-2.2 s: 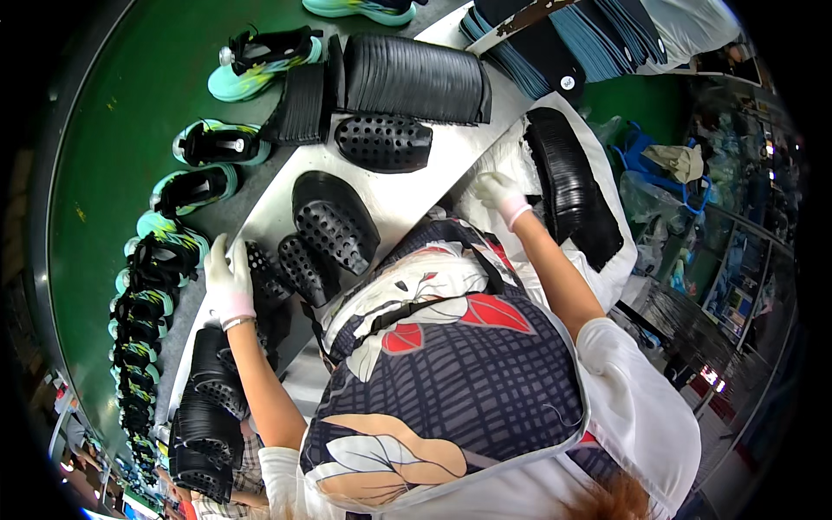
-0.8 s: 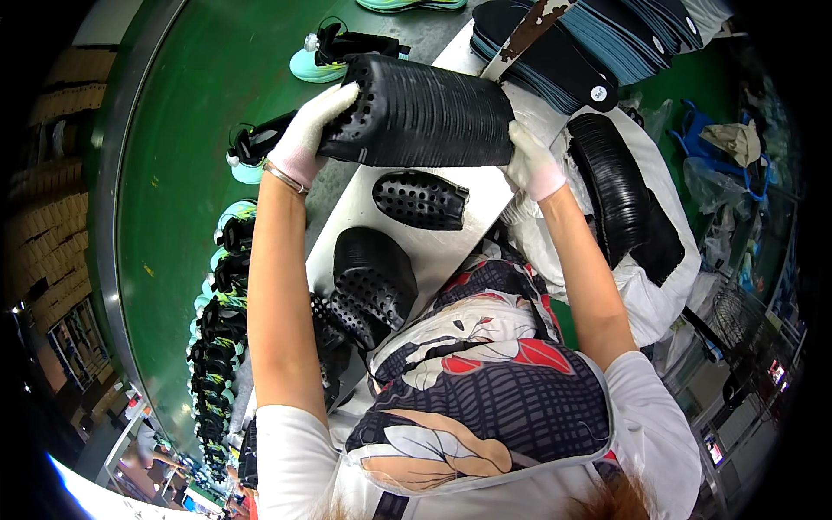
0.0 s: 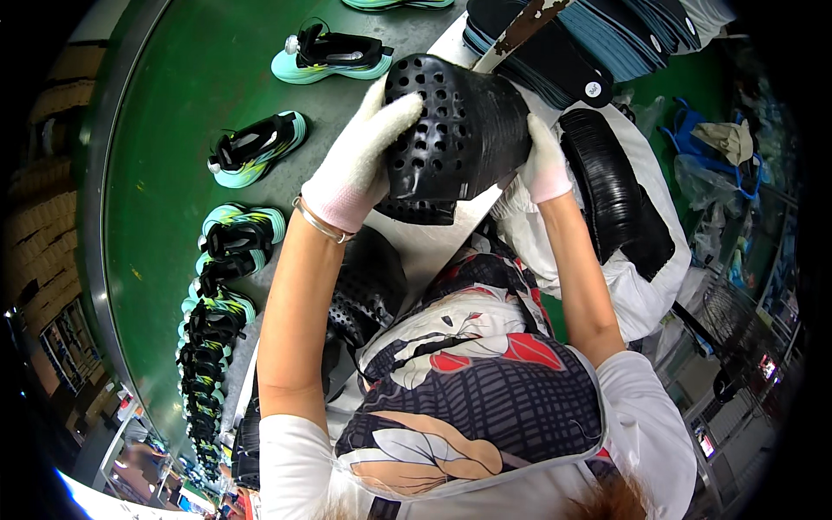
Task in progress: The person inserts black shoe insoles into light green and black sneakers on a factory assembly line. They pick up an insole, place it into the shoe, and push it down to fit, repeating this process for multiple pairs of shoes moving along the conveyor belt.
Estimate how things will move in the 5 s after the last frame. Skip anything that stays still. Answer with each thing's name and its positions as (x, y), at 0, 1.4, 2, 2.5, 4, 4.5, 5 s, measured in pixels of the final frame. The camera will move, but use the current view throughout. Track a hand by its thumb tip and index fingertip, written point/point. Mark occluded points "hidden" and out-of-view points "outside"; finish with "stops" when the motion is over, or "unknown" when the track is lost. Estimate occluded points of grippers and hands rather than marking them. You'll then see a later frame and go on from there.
long stack of black inserts: (455, 130) (473, 109) stops
small stack of black inserts: hidden hidden hidden hidden (540, 254) (483, 223) (427, 167)
left hand: (418, 97)/(425, 75) (364, 152)/(352, 118) (262, 276)/(260, 258) (255, 300)/(254, 284) (225, 280)/(204, 261) (476, 263)/(480, 227) (420, 184)/(376, 166)
right hand: (532, 117)/(511, 108) (580, 148)/(582, 142) (465, 212)/(465, 205) (505, 231)/(504, 224) (561, 272)/(554, 226) (507, 293)/(522, 200) (447, 199)/(458, 147)

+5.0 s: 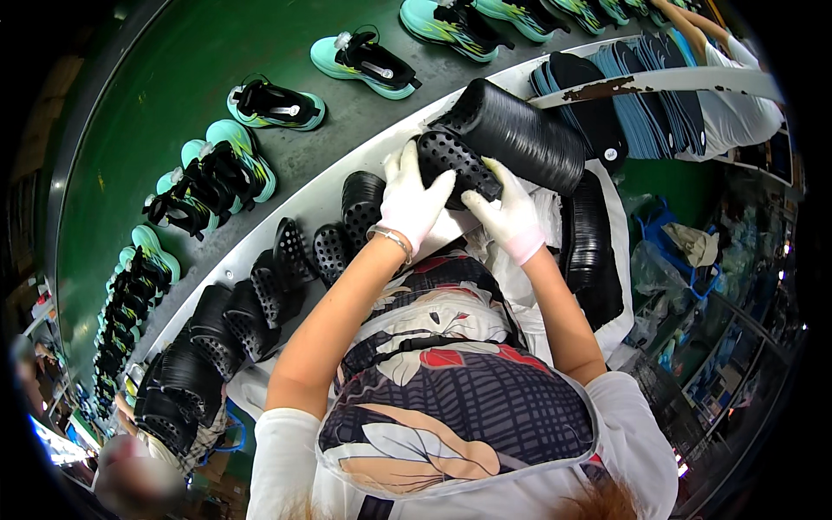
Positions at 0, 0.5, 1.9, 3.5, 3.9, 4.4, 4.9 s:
black perforated shoe insert: hidden hidden hidden (280, 235) (241, 245) (215, 174) hidden
mint green and black sneaker: (175, 208) (175, 208) (178, 206) (211, 161) (211, 161) (202, 159) (213, 154)
mint green and black sneaker: (153, 253) (153, 253) (150, 260) (128, 293) stops
left hand: (447, 177)/(408, 147) (436, 172)/(400, 126) (158, 261)/(161, 263) (257, 228)/(267, 229) (198, 222)/(219, 213) (227, 193)/(221, 187) (244, 187)/(232, 183)
right hand: (467, 198)/(487, 161) (509, 199)/(522, 164) (225, 218)/(210, 208) (291, 274)/(296, 223) (252, 272)/(252, 231) (229, 184)/(246, 161) (224, 156)/(237, 146)

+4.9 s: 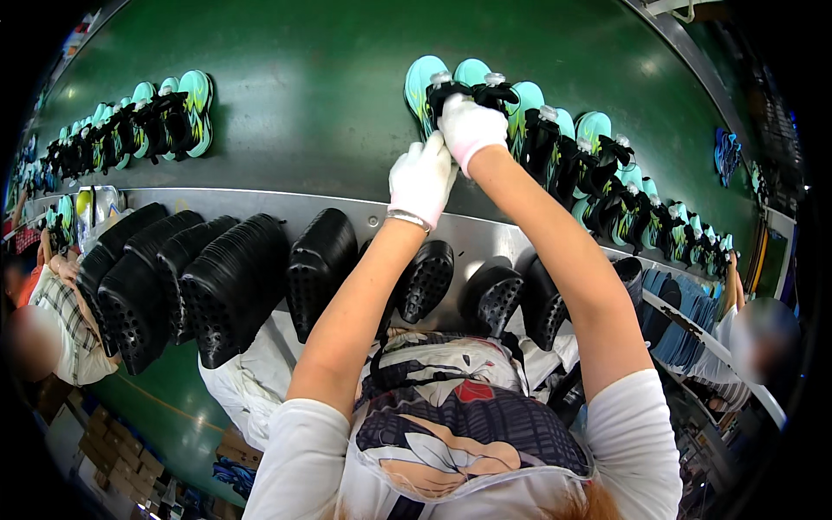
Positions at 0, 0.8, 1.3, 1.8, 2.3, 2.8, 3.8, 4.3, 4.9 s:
black perforated shoe insert: hidden hidden hidden (555, 308) (554, 308) (518, 288) (474, 135) hidden hidden
mint green and black sneaker: (429, 99) (421, 100) (409, 96) (388, 108) stops
mint green and black sneaker: (481, 88) (481, 88) (481, 88) (481, 88) (481, 88) (481, 88) (445, 94) (435, 90) (429, 88)
left hand: (448, 165)/(440, 150) (453, 158)/(444, 150) (436, 150)/(423, 141) (476, 216)/(474, 191) (511, 278)/(507, 260) (529, 266)/(542, 255) (457, 165)/(456, 138) (448, 142)/(442, 139) (441, 143)/(427, 136)
right hand: (449, 118)/(460, 121) (451, 120)/(444, 112) (455, 154)/(462, 150) (549, 348)/(560, 335) (542, 349)/(551, 341) (537, 337)/(555, 309) (492, 139)/(509, 159) (435, 117)/(449, 118) (428, 113)/(437, 106)

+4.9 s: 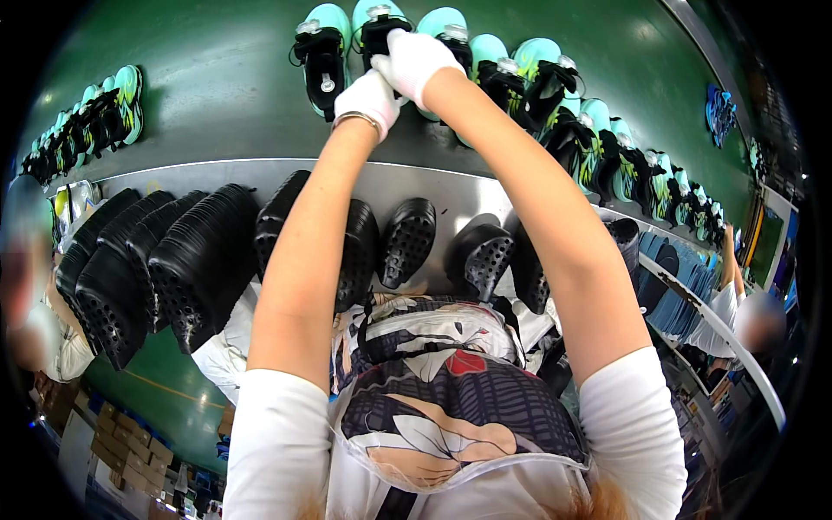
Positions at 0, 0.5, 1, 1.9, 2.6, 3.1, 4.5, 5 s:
black perforated shoe insert: hidden (483, 264) (483, 252) (445, 179) hidden hidden hidden hidden
mint green and black sneaker: (382, 36) (355, 46) stops
mint green and black sneaker: (445, 45) (445, 45) (445, 45) (445, 45) (402, 40) (383, 40) (397, 49) (397, 49)
left hand: (401, 93)/(386, 87) (410, 133)/(404, 93) (454, 241)/(450, 218) (425, 122)/(436, 138) (406, 102)/(403, 95) (386, 111)/(384, 103) (455, 134)/(453, 103) (502, 246)/(505, 226)
right hand: (382, 63)/(393, 55) (500, 265)/(507, 253) (473, 290)/(484, 269) (451, 218)/(481, 215) (416, 83)/(420, 71) (379, 79)/(377, 73) (520, 301)/(529, 284) (550, 309)/(562, 295)

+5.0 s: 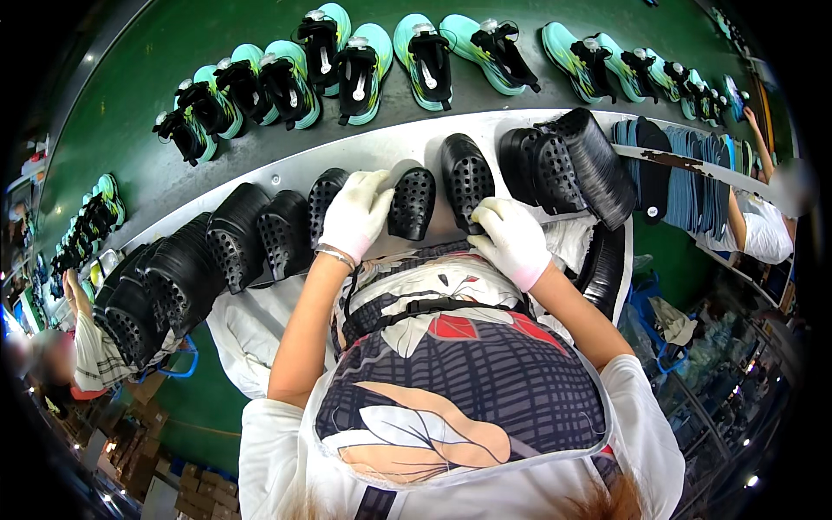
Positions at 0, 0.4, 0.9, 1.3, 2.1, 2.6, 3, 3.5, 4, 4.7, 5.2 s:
black perforated shoe insert: (469, 186) (474, 193) (356, 174) (321, 145) (298, 82) hidden hidden hidden hidden hidden hidden
mint green and black sneaker: (290, 84) (290, 84) (290, 84) (290, 84) (277, 74) (284, 69) (276, 74) (274, 73) (271, 65) (273, 67) (268, 56)
left hand: (384, 192)/(382, 173) (399, 193)/(397, 177) (350, 166)/(370, 149) (303, 132)/(319, 135) (322, 109)/(317, 104) (332, 113)/(330, 112) (308, 128)/(308, 126) (296, 130)/(298, 124) (262, 102)/(250, 98) (279, 90)/(270, 104) (298, 73)/(289, 71)
right hand: (476, 242)/(478, 219) (481, 248)/(486, 232) (388, 221)/(391, 177) (330, 168)/(354, 161) (292, 80)/(323, 80) (304, 93)/(309, 92) (288, 108)/(287, 104) (283, 106)/(283, 102) (281, 103)/(281, 94) (290, 90)/(295, 89) (338, 116)/(353, 102)

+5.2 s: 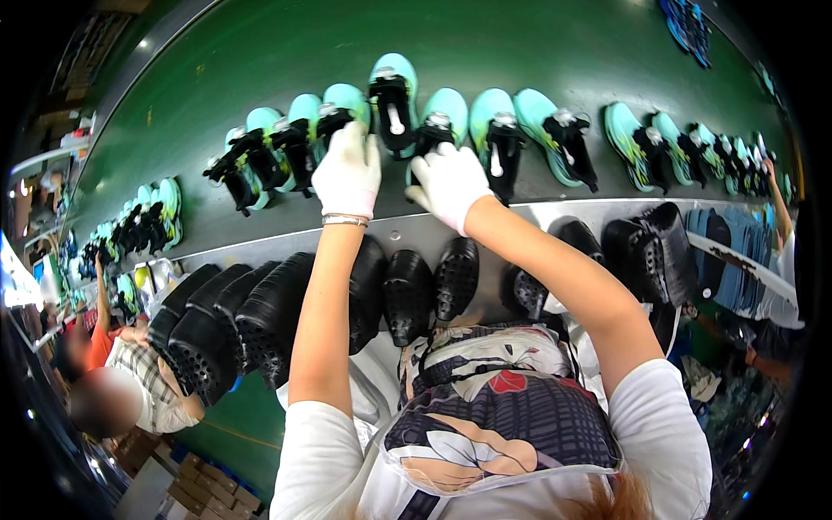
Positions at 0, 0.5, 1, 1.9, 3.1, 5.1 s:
black perforated shoe insert: hidden (526, 279) (535, 275) (524, 272) (535, 219) (482, 174)
mint green and black sneaker: (342, 123) (365, 142) stops
mint green and black sneaker: (394, 104) (451, 120) (541, 175) (541, 175) (541, 175) (443, 142)
mint green and black sneaker: (441, 133) (487, 128) (495, 125) stops
left hand: (372, 140)/(360, 136) (488, 165)/(473, 152) (531, 301)/(542, 275) (525, 308)/(528, 278) (529, 214)/(523, 186) (475, 202)/(475, 187)
right hand: (413, 195)/(427, 178) (524, 166)/(523, 166) (593, 271)/(594, 261) (566, 268)/(568, 255) (588, 239)/(575, 202) (505, 178)/(521, 175)

